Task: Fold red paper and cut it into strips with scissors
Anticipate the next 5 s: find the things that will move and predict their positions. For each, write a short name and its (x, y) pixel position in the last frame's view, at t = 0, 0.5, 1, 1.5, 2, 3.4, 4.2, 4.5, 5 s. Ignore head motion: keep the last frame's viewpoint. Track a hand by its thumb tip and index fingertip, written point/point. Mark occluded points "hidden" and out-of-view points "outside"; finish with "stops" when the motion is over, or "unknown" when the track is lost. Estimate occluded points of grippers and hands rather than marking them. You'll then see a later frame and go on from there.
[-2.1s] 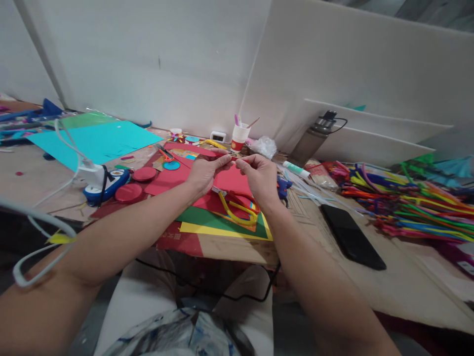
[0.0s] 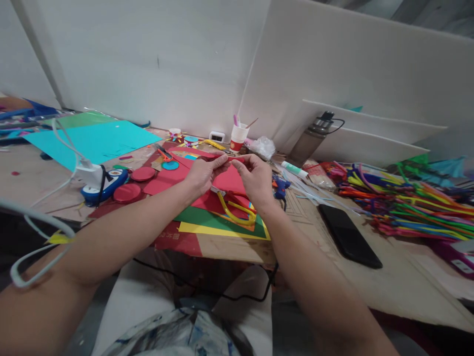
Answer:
left hand: (229, 156)/(225, 155) (231, 158)/(230, 155) (230, 157)/(226, 154) (224, 146)/(224, 149) (217, 141)/(219, 145) (226, 153)/(222, 154) (223, 152)/(219, 155) (217, 150)/(217, 154) (214, 149)/(214, 154)
right hand: (233, 160)/(234, 161) (239, 157)/(238, 165) (234, 159)/(235, 161) (240, 158)/(239, 162) (240, 157)/(239, 161) (236, 159)/(235, 165) (234, 161)/(233, 168) (233, 162)/(232, 170) (232, 165)/(232, 174)

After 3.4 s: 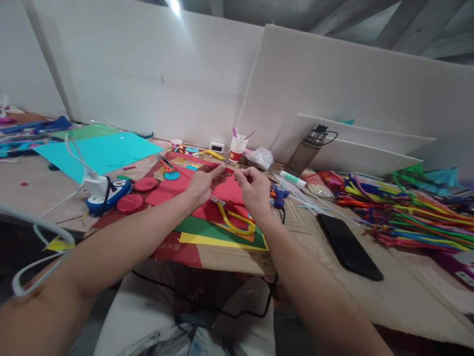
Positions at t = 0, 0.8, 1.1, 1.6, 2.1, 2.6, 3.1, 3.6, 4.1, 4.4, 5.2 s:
red paper strip: (229, 171) (230, 169) (226, 170) (224, 170) (228, 167) (228, 166) (227, 166) (224, 171) (213, 160) (213, 160) (218, 164)
left hand: (226, 165)/(222, 166) (223, 164)/(220, 167) (217, 162)/(218, 166) (215, 161)/(215, 165) (221, 158)/(219, 162) (216, 156)/(216, 159) (213, 155)/(212, 158) (228, 166)/(227, 169) (225, 161)/(224, 165) (222, 159)/(219, 164) (229, 167)/(223, 171)
right hand: (236, 171)/(235, 176) (234, 172)/(233, 179) (233, 173)/(233, 181) (232, 176)/(233, 184) (237, 173)/(237, 178) (240, 171)/(238, 177) (240, 171)/(239, 177) (228, 177)/(229, 177) (231, 176)/(232, 186) (232, 176)/(232, 187) (228, 181)/(228, 189)

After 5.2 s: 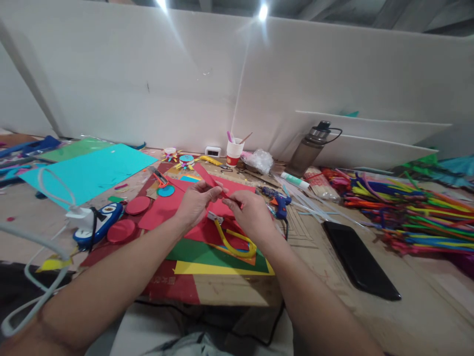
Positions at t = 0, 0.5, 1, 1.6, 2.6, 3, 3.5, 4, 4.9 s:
red paper strip: (212, 183) (212, 183) (215, 185) (217, 185) (219, 191) (220, 190) (219, 192) stops
left hand: (224, 187)/(218, 190) (219, 184)/(212, 187) (213, 181)/(216, 181) (217, 180)/(217, 182) (221, 185)/(216, 188) (226, 189)/(219, 192) (220, 185)/(216, 186) (225, 187)/(218, 188) (222, 188)/(219, 190)

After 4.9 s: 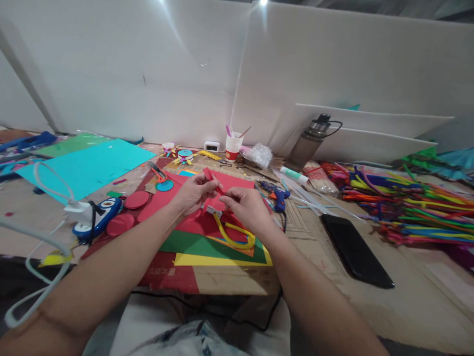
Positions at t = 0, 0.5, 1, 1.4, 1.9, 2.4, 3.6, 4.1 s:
left hand: (220, 181)/(217, 184) (222, 181)/(215, 184) (220, 179)/(217, 182) (220, 178)/(214, 183) (220, 176)/(214, 183) (211, 170)/(210, 177) (222, 180)/(214, 185) (220, 178)/(210, 184)

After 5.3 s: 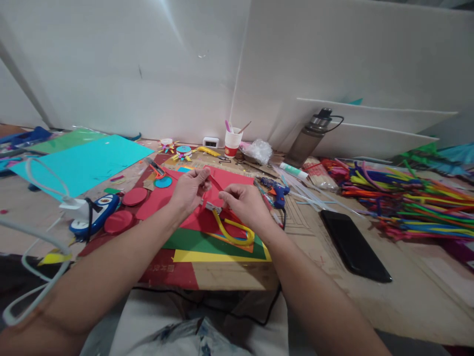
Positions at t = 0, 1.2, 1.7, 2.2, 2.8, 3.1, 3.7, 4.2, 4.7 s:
left hand: (211, 167)/(206, 174) (223, 178)/(213, 185) (211, 167)/(204, 174) (225, 178)/(216, 186) (223, 176)/(214, 185) (220, 174)/(213, 182) (224, 180)/(217, 187) (225, 180)/(217, 187) (219, 177)/(211, 184)

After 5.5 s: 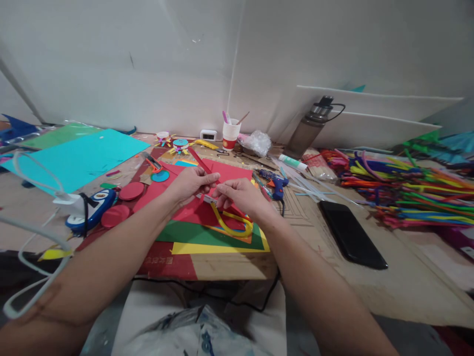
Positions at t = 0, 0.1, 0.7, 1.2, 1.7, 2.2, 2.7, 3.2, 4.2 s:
red paper strip: (211, 175) (211, 175) (206, 172) (203, 167) (202, 164) (198, 164) (197, 162) stops
left hand: (222, 175)/(212, 184) (223, 176)/(213, 185) (219, 175)/(209, 181) (219, 176)/(213, 182) (219, 170)/(212, 172) (219, 174)/(215, 178) (217, 171)/(214, 173) (217, 169)/(213, 173) (210, 163)/(203, 168)
right hand: (217, 186)/(214, 197) (217, 186)/(214, 197) (217, 187)/(214, 198) (218, 183)/(215, 195) (223, 179)/(220, 186) (221, 178)/(218, 184) (223, 177)/(221, 182) (225, 174)/(222, 183) (236, 164)/(228, 176)

